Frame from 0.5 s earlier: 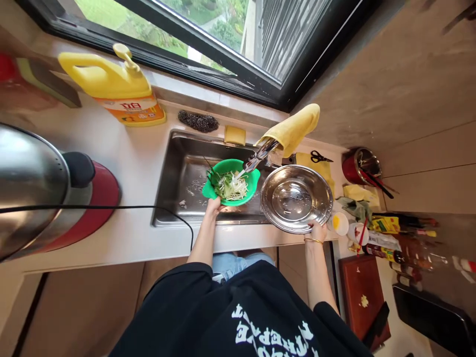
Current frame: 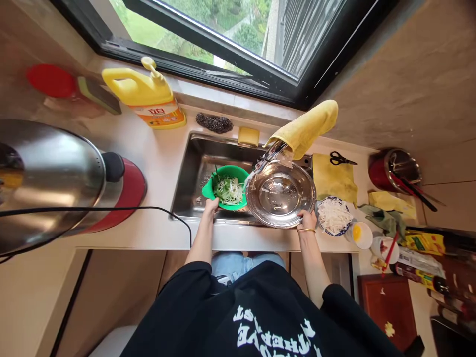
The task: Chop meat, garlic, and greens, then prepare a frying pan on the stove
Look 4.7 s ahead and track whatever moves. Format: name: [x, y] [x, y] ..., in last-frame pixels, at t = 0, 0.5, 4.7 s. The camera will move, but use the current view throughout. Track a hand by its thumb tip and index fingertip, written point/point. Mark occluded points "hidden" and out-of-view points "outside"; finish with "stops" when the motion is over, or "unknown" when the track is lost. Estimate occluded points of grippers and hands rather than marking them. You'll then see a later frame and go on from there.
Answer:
red steel mixing bowl: [281, 193] hidden [314, 173]
green plastic colander: [228, 187] [235, 193] [235, 193]
left hand: [222, 199]/[220, 198] [247, 196]/[248, 193] [397, 210]/[403, 205]

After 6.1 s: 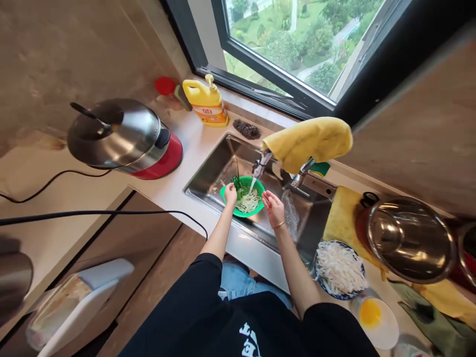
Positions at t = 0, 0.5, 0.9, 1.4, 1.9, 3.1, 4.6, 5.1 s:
green plastic colander: [245, 196] [245, 196] [245, 198] [242, 183] [238, 181] [255, 204] [369, 216] [428, 244]
bean sprouts and leafy greens: [246, 199] [239, 193] [242, 196] [242, 183] [236, 182] [255, 207] [359, 217] [415, 243]
right hand: [269, 196]/[269, 192] [249, 191]/[250, 191] [256, 203]/[262, 203] [258, 194]/[259, 194] [255, 173]/[253, 172] [286, 200]/[286, 203] [432, 239]/[407, 237] unknown

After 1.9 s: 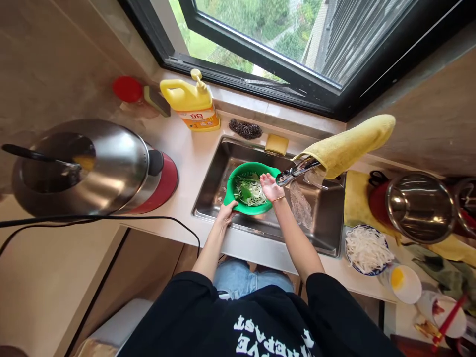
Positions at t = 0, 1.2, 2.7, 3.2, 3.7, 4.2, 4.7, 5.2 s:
red steel mixing bowl: [415, 207] [415, 207] [415, 207] [415, 207] [466, 213] outside outside outside
green plastic colander: [252, 188] [280, 211] [435, 215] [450, 215] [471, 214] outside outside outside
bean sprouts and leafy greens: [251, 190] [281, 214] [441, 225] [448, 219] [471, 217] outside outside outside
left hand: [240, 202]/[236, 200] [260, 221]/[258, 218] [387, 215]/[364, 203] [410, 195]/[396, 189] [426, 192]/[419, 175] outside outside outside
right hand: [271, 177]/[268, 176] [309, 199]/[308, 202] outside/[447, 218] unknown

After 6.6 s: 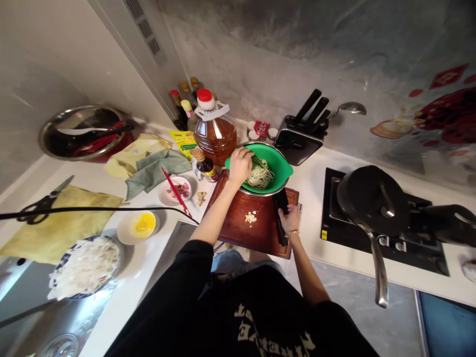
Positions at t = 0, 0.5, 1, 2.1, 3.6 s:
black cleaver: [281, 212] [286, 209] [303, 221] [306, 211] [290, 233]
bunch of green scallions: [255, 158] [262, 157] [268, 157] [255, 193] [257, 231]
left hand: [250, 160]/[255, 153] [264, 163]/[264, 164] [270, 158]/[271, 156] [258, 192]/[260, 192] [271, 236]/[270, 227]
right hand: [280, 208]/[286, 205] [285, 229]/[292, 225] [305, 249]/[307, 251] [299, 235]/[299, 242] [298, 266]/[296, 263]

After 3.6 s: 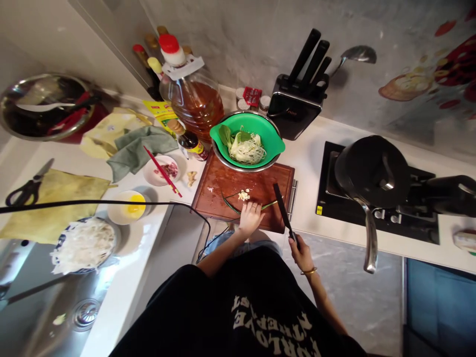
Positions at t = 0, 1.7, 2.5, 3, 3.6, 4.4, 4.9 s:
black cleaver: [283, 209] hidden [270, 211] [282, 202] [299, 201] [290, 206] [285, 209]
bunch of green scallions: [250, 208] [263, 201] [266, 200] [266, 199] [272, 190] [277, 196] [264, 201]
left hand: [264, 213]/[263, 204] [265, 207]/[263, 199] [259, 209]/[261, 209] [262, 201]/[264, 199] [270, 179]/[271, 179] [279, 204]/[276, 190] [263, 207]/[263, 200]

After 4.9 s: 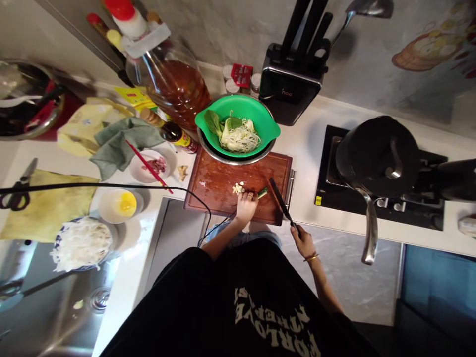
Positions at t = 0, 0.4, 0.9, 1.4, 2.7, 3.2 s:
black cleaver: [280, 202] [277, 205] [274, 202] [275, 208] [270, 209] [271, 208]
right hand: [292, 228]/[292, 232] [292, 231]/[292, 232] [283, 225]/[284, 228] [288, 233]/[290, 236] [278, 227]/[280, 230] [283, 232]/[284, 235]

